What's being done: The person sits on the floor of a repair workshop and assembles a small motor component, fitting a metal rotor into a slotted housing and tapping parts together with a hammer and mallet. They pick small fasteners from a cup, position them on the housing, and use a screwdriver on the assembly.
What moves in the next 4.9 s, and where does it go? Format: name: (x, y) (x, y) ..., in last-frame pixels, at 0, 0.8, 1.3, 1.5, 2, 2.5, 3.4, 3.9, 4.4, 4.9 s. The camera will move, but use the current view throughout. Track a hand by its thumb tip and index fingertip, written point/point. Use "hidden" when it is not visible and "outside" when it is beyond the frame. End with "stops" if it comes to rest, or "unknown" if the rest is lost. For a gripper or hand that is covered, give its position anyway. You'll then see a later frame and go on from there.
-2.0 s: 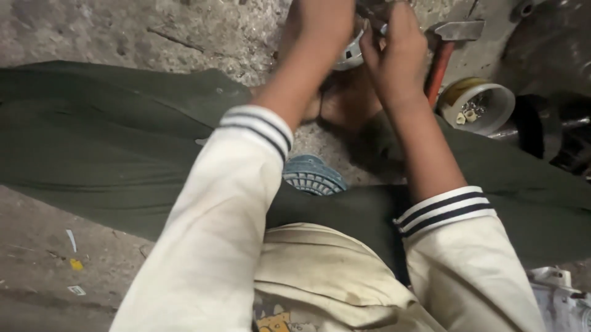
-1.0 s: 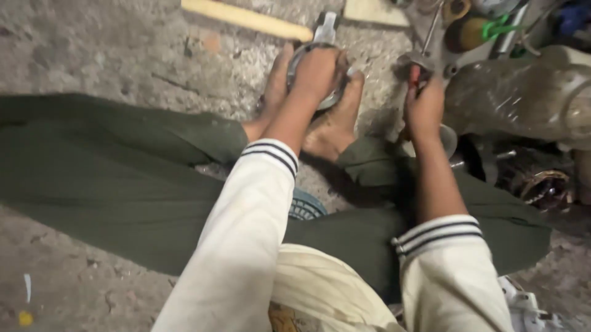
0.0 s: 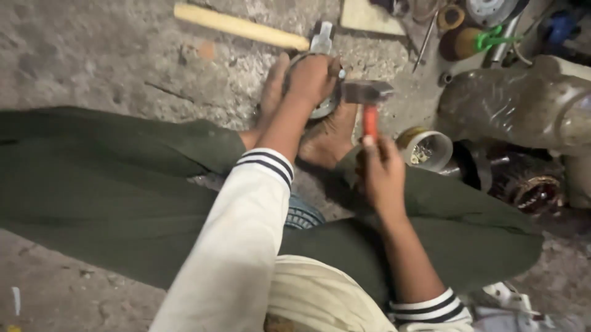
red-handled hammer: (369, 115) (399, 110) (399, 110) (399, 110) (399, 110) (399, 110) (420, 89) (424, 112) (407, 100) (402, 110)
thick shiny steel rod: (339, 75) (316, 77) (304, 65) (294, 75) (298, 83) (312, 80) (307, 65) (315, 61) (321, 58) (303, 74)
left hand: (339, 62)/(334, 64) (335, 64)/(330, 65) (331, 55)/(325, 59) (330, 65)/(323, 63) (321, 67)/(319, 65) (329, 70)/(325, 62) (326, 67)/(327, 57) (334, 63)/(334, 48) (328, 64)/(328, 42) (324, 71)/(324, 51)
right hand: (369, 135)/(367, 135) (329, 76)/(339, 61) (323, 71)/(334, 59) (334, 63)/(337, 62) (327, 65)/(343, 59) (325, 63)/(339, 60) (404, 103)/(409, 98) (406, 131)/(414, 102) (399, 107)/(409, 103) (396, 112)/(403, 114)

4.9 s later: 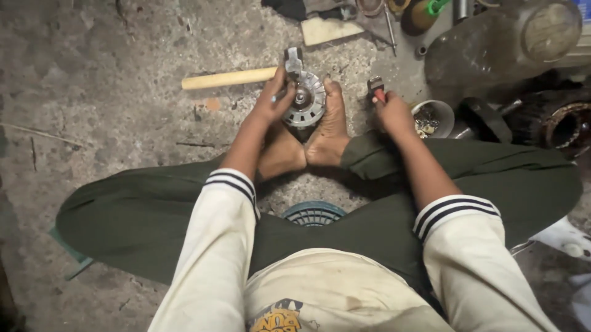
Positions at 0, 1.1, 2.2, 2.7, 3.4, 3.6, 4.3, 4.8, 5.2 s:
red-handled hammer: (379, 94) (305, 146) (380, 183) (321, 135) (347, 98) (414, 152) (356, 123) (392, 139) (367, 137)
thick shiny steel rod: (279, 95) hidden (285, 95) (304, 89) (311, 91) (310, 90) (306, 87) (278, 101) (292, 98)
left hand: (294, 87)/(289, 72) (296, 94)/(299, 84) (290, 89)/(282, 74) (299, 85)/(295, 68) (297, 91)/(296, 83) (298, 88)/(297, 81) (294, 89)/(291, 79) (280, 89)/(273, 86) (292, 99)/(286, 80)
right hand: (375, 98)/(385, 98) (310, 159)/(317, 142) (389, 164)/(380, 172) (326, 151)/(328, 129) (355, 115)/(354, 111) (317, 127)/(319, 122) (364, 134)/(362, 146) (394, 138)/(392, 144) (368, 166)/(373, 161)

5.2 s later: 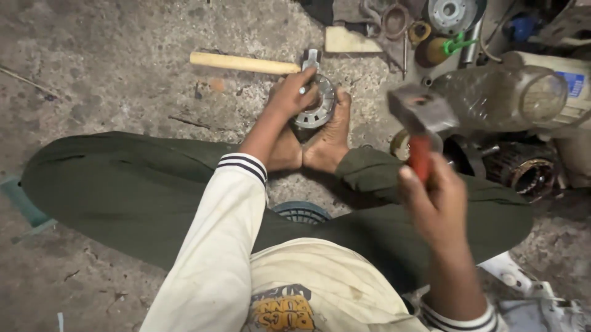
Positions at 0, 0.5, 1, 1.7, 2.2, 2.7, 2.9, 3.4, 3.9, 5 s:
red-handled hammer: (421, 143) (328, 102) (331, 106) (366, 132) (377, 90) stops
round slotted metal motor housing: (312, 101) (312, 101) (312, 101) (312, 101) (312, 101) (312, 101) (314, 82) (316, 80) (304, 83) (309, 92)
thick shiny steel rod: (304, 89) hidden hidden hidden (382, 98) (408, 98) stops
left hand: (316, 90)/(313, 70) (320, 74)/(316, 49) (317, 77)/(314, 62) (317, 92)/(317, 77) (363, 96)/(358, 82) (285, 83)/(276, 64) (305, 93)/(300, 76) (318, 111)/(319, 105) (276, 61)/(282, 70) (283, 67)/(292, 69)
right hand: (403, 171)/(406, 166) (329, 126)/(338, 124) (339, 138)/(346, 131) (362, 155)/(365, 155) (376, 138)/(380, 133) (436, 136)/(443, 133) (421, 137)/(430, 134) (417, 131)/(429, 128) (429, 128)/(443, 129) (371, 94)/(376, 89)

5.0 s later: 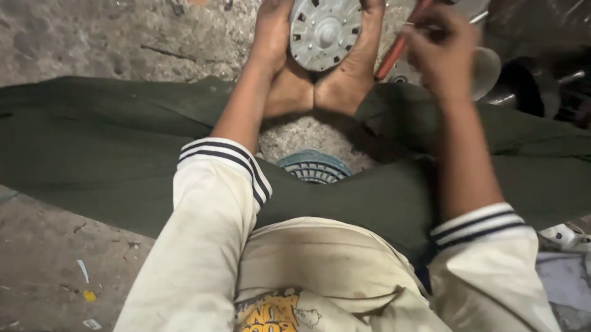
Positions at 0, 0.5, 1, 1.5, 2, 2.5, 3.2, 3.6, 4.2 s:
round slotted metal motor housing: (325, 31) (328, 38) (331, 44) (339, 32) hidden hidden hidden (326, 43) (321, 29)
right hand: (409, 33)/(417, 27) (340, 29)/(346, 21) (347, 32)/(343, 25) (360, 24)/(361, 19) (306, 26)/(307, 22) (305, 21)/(306, 13) (341, 12)/(350, 20) (339, 11)/(347, 17) (332, 2)/(343, 9)

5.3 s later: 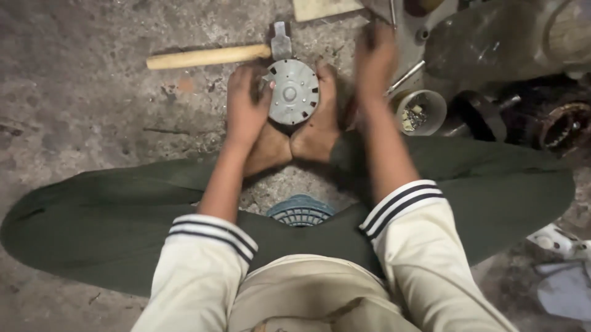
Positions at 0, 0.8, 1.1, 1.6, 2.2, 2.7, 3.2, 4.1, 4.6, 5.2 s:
red-handled hammer: (351, 111) (351, 111) (351, 111) (372, 93) (390, 93) (305, 150) (312, 138) (401, 97) (393, 95) (391, 107)
thin metal punch: (392, 13) (302, 46) (293, 84) (286, 68) (291, 77) hidden hidden hidden hidden hidden
left hand: (271, 85)/(264, 73) (326, 53)/(320, 46) (292, 62)/(294, 62) (297, 71)/(293, 70) (301, 80)/(294, 70) (301, 86)/(297, 74) (297, 83)/(298, 75) (302, 75)/(290, 80) (292, 78)/(291, 80) (268, 81)/(265, 80)
right hand: (356, 41)/(367, 29) (331, 75)/(335, 55) (364, 78)/(375, 71) (363, 95)/(377, 103) (381, 81)/(382, 90) (319, 149)/(324, 152) (328, 145)/(334, 145) (392, 87)/(386, 102) (378, 87)/(374, 103) (373, 88)/(371, 95)

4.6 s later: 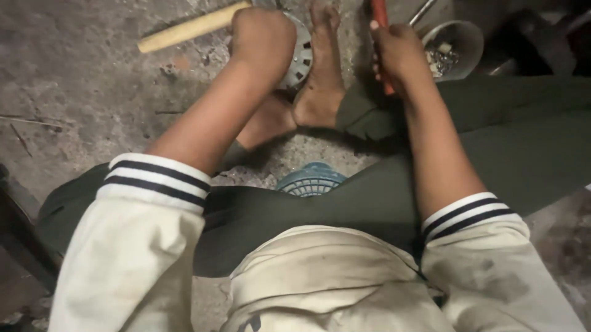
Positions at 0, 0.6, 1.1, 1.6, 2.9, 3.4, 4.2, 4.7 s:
red-handled hammer: (380, 23) (389, 37) (393, 40) (391, 47) (327, 48) stops
thin metal punch: hidden hidden hidden (275, 42) hidden (230, 86) stops
left hand: (274, 38)/(274, 41) (251, 48)/(248, 49) (255, 53)/(254, 52) (269, 48)/(258, 49) (276, 56)/(251, 35) (260, 51)/(245, 38) stops
right hand: (375, 22)/(375, 43) (369, 25)/(371, 36) (377, 25)/(378, 38) (390, 22)/(388, 42) outside outside (279, 55)/(274, 46) (275, 55)/(272, 46)

